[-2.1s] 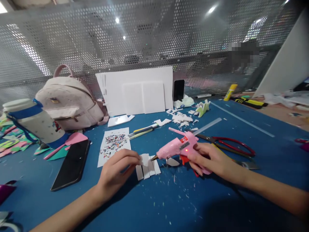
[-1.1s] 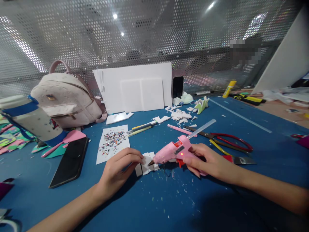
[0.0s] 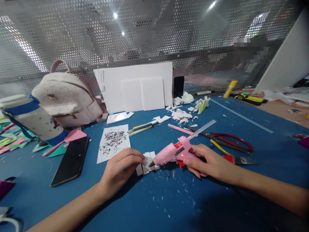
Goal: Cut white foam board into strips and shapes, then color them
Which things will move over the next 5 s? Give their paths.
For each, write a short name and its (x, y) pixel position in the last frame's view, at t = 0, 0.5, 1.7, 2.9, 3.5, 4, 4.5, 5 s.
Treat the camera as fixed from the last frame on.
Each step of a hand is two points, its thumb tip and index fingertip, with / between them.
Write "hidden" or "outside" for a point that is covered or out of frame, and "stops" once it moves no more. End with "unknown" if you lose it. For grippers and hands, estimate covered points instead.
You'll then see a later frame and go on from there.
pink hot glue gun: (180, 151) (180, 151) (184, 147) (185, 138) (232, 94) (230, 114) (233, 114) (233, 114)
white wedge-shaped foam piece: (148, 159) (148, 159) (145, 159) (140, 151) (140, 151) (140, 151) (143, 157) (149, 165)
left hand: (138, 160)/(146, 165) (138, 161)/(145, 165) (133, 161)/(142, 166) (135, 151)/(133, 149) (136, 152)/(135, 151) (136, 152)/(135, 152) (135, 157)/(137, 158) (137, 166)/(142, 168)
right hand: (181, 160)/(192, 169) (181, 159)/(191, 168) (189, 154)/(195, 165) (189, 144)/(199, 160) (229, 100)/(235, 109) (229, 116)/(230, 124) (233, 149)/(226, 142) (161, 175)/(152, 160)

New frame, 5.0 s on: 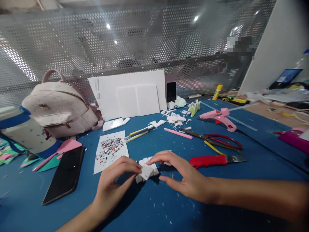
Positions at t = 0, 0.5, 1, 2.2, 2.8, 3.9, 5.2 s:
white wedge-shaped foam piece: (147, 171) (156, 182) (155, 184) (157, 186) stops
left hand: (135, 172)/(140, 175) (143, 180)/(151, 184) (143, 182)/(151, 185) (144, 186)/(152, 187) (144, 186)/(153, 186) (143, 186)/(152, 187) (144, 188)/(152, 189)
right hand: (159, 180)/(150, 165) (160, 187)/(155, 175) (160, 188)/(157, 177) (163, 179)/(157, 174) (159, 176)/(157, 163) (159, 173)/(161, 160) (163, 171)/(158, 172)

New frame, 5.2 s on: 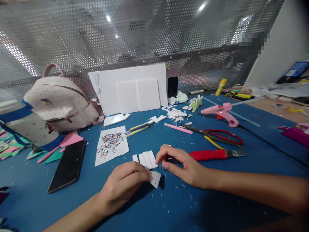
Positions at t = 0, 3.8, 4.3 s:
white wedge-shaped foam piece: (155, 179) (118, 179) (118, 179)
left hand: (143, 179)/(151, 180) (149, 183)/(152, 176) (171, 181)/(174, 186)
right hand: (162, 164)/(157, 165) (168, 177)/(163, 178) (167, 180)/(160, 176)

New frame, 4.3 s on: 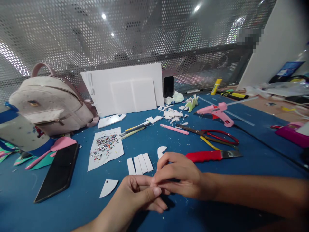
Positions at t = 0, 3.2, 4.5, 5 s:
white wedge-shaped foam piece: (108, 187) (109, 189) (155, 179) (153, 178)
left hand: (165, 187)/(168, 192) (108, 210)/(113, 184) (158, 176)/(152, 165) (152, 171)/(149, 163)
right hand: (160, 187)/(153, 183) (159, 182)/(164, 198) (156, 178)/(164, 179) (157, 175)/(164, 177)

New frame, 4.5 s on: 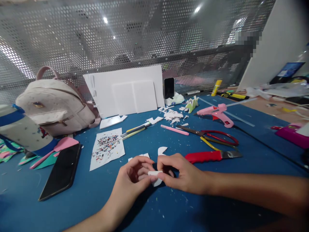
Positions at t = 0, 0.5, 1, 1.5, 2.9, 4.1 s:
left hand: (158, 175)/(152, 165) (153, 170)/(150, 163) (154, 174)/(150, 166) (155, 176)/(152, 171) (154, 174)/(152, 171) (152, 172)/(156, 173)
right hand: (156, 177)/(164, 178) (157, 174)/(164, 176) (159, 180)/(165, 182) (161, 185)/(166, 185) (159, 173)/(165, 176) (157, 177)/(164, 179)

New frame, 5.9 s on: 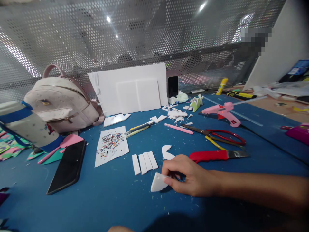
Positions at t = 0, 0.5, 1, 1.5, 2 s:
white wedge-shaped foam piece: (159, 182) (159, 183) (160, 176) (162, 177) (149, 160)
right hand: (165, 182)/(169, 184) (164, 182)/(169, 184) (166, 181)/(170, 183) (164, 172)/(171, 176) (168, 160)/(164, 164)

